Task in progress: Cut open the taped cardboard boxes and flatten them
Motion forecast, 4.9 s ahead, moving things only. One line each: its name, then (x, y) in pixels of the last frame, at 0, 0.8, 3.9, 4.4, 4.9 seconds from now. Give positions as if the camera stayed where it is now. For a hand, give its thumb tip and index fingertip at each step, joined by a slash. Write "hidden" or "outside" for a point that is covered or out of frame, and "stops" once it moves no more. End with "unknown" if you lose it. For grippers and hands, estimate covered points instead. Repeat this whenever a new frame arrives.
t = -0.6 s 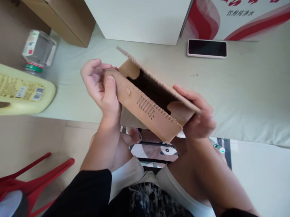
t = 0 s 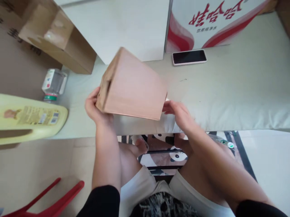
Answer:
small brown cardboard box: (131, 86) (155, 77) (139, 91) stops
left hand: (95, 90)/(105, 88) (140, 103)/(134, 115) (121, 99)/(128, 89) (122, 100)/(128, 90) (127, 107)/(132, 91)
right hand: (170, 101)/(159, 103) (177, 102)/(177, 85) unknown

